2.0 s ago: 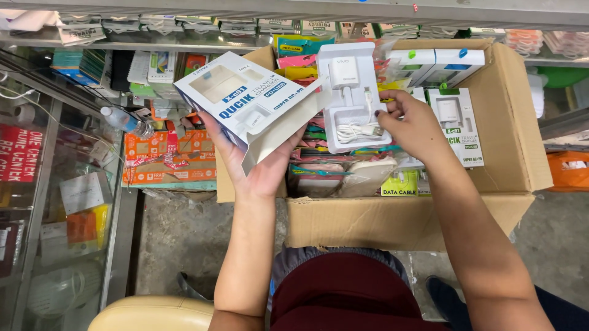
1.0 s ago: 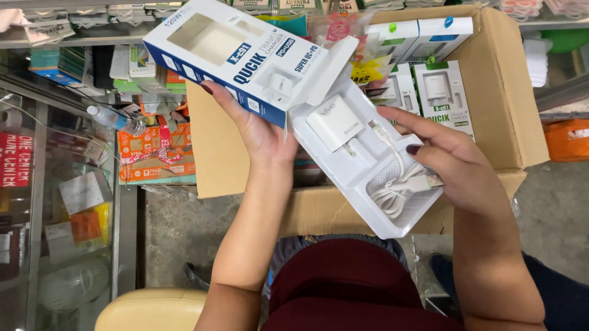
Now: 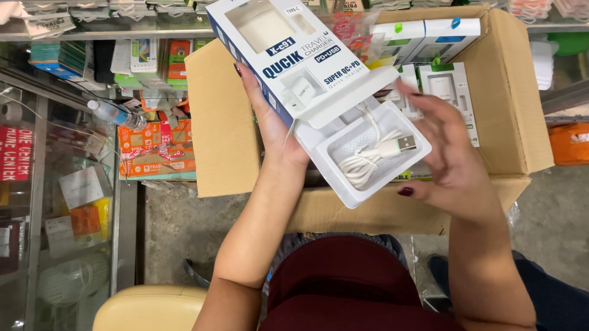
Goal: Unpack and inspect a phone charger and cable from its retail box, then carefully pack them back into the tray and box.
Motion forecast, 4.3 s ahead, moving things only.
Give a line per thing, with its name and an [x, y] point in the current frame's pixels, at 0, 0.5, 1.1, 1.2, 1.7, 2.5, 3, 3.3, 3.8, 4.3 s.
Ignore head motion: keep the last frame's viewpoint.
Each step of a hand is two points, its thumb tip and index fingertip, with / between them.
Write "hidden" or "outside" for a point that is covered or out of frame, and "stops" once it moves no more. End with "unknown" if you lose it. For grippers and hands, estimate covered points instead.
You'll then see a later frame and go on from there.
blue and white charger box: [287, 55] [306, 59] [337, 66] [337, 66] [344, 64] [341, 67] [350, 70] [355, 72] [361, 78] [371, 77]
white tray with Vivo charger and cable: [354, 136] [351, 134] [341, 74] hidden hidden hidden hidden hidden [375, 110] [395, 124]
left hand: [241, 71]/[289, 45] [258, 67]/[316, 41] [284, 68]/[345, 50] [284, 68]/[345, 50] [287, 61]/[354, 49] [285, 65]/[354, 54] [286, 66]/[354, 53] [299, 64]/[363, 57] [299, 68]/[373, 65] [315, 76]/[348, 74]
right hand: [397, 188]/[405, 100] [379, 169]/[400, 142] [383, 141]/[452, 116] [384, 135]/[468, 103] [386, 123]/[440, 85] [398, 128]/[409, 90] [398, 108]/[413, 74] [394, 108]/[411, 89] [433, 85]/[429, 85] [450, 76]/[454, 86]

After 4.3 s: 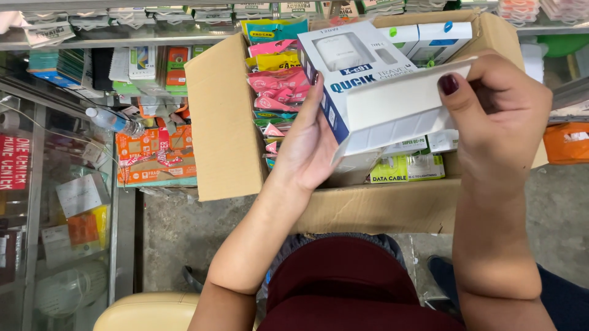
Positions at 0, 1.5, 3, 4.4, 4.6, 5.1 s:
blue and white charger box: [366, 81] [342, 74] [368, 62] [402, 121] [398, 126] [392, 131]
left hand: [311, 81]/[344, 78] [343, 127]/[314, 76] [362, 130]/[337, 64] [376, 142]/[354, 105] [373, 139]/[355, 101] [368, 131]/[330, 95]
right hand: [443, 80]/[447, 89] [379, 114]/[399, 72] [410, 137]/[417, 70] [414, 136]/[467, 97] [456, 131]/[466, 98] [440, 95]/[448, 82]

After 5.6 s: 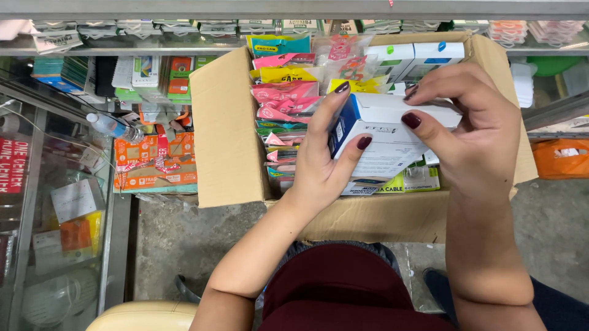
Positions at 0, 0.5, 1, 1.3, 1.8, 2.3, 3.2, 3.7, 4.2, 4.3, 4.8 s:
blue and white charger box: [387, 138] [384, 145] [381, 156] [375, 158] [382, 146] [377, 157] [369, 166] [371, 193] [417, 164] [428, 138] [374, 108]
left hand: [365, 142]/[338, 101] [368, 151]/[345, 103] [364, 146]/[347, 106] [361, 143]/[345, 97] [349, 131]/[344, 106] [352, 142]/[354, 117] [339, 145]/[340, 122] [356, 125]/[367, 113] [313, 148]/[325, 106] [295, 141]/[283, 143] [337, 132]/[319, 76]
right hand: [405, 117]/[420, 100] [399, 123]/[416, 114] [384, 123]/[386, 110] [383, 130]/[380, 120] [414, 132]/[454, 97] [443, 135]/[443, 124] [404, 158]/[419, 143] [393, 203]/[393, 98] [440, 158]/[505, 155] [435, 156]/[504, 171] [374, 157]/[376, 178]

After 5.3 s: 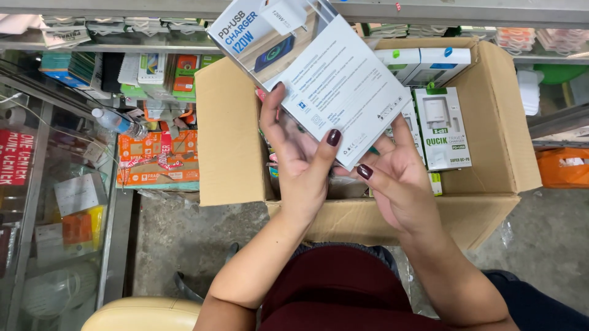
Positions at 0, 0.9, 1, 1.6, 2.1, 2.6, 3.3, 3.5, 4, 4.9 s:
blue and white charger box: [318, 74] [320, 73] [332, 77] [353, 88] [362, 101] [347, 113] [352, 99] [354, 102] [354, 110] [374, 146]
left hand: [336, 137]/[278, 93] [351, 136]/[292, 98] [353, 136]/[294, 95] [358, 143]/[316, 95] [359, 182]/[348, 101] [338, 167]/[337, 136] [336, 170]/[338, 153] [337, 185]/[340, 163] [340, 187]/[338, 149] [341, 179]/[326, 133]
right hand: [363, 169]/[384, 98] [369, 153]/[402, 99] [376, 152]/[411, 98] [380, 165]/[425, 106] [374, 162]/[417, 129] [354, 162]/[356, 140] [398, 139]/[399, 108] [387, 148]/[376, 132] [374, 176]/[397, 124] [403, 140]/[427, 92]

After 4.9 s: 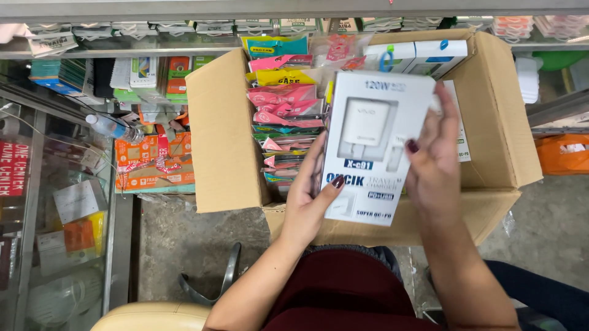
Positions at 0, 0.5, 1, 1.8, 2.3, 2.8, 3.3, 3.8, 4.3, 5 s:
blue and white charger box: [374, 147] [370, 155] [442, 78] [426, 121] [412, 120] [406, 117] [411, 114] stops
left hand: [341, 183]/[324, 136] [339, 186]/[324, 140] [405, 125]/[385, 68] [450, 179]/[431, 149] [457, 191]/[427, 167] [447, 184]/[421, 163] [412, 195]/[412, 157] [215, 50]/[212, 42] outside outside
right hand: [403, 141]/[426, 90] [387, 129]/[409, 90] [466, 111]/[507, 45] [438, 168]/[448, 111] [437, 167]/[429, 139] [431, 161]/[417, 138] [437, 152]/[424, 124] [311, 74]/[304, 44] outside outside

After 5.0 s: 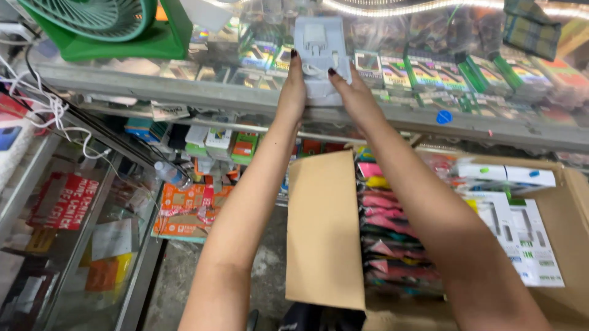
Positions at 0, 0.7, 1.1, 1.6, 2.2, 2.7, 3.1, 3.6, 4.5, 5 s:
white charger box with blue tab: [324, 81] [396, 206] [401, 207] [411, 202] stops
white plastic tray with coiled cable: [322, 51] [412, 225] [417, 247] [427, 255] [426, 259] [416, 252] [418, 247] [416, 242] stops
white Acer charger plug: [315, 35] [425, 228] [440, 258] [459, 267] [468, 284] [467, 290] [475, 266] outside outside outside
left hand: [294, 55]/[309, 54] [384, 246]/[370, 207] [404, 281]/[370, 240] [427, 314]/[405, 254] [431, 326]/[408, 268] [427, 327]/[408, 271] [431, 329]/[413, 273] outside outside outside
right hand: [331, 74]/[333, 62] [423, 263]/[432, 218] [427, 290]/[443, 243] [443, 247]/[442, 212] [436, 252]/[435, 222] [435, 255]/[439, 233] [443, 237]/[445, 206] outside outside outside

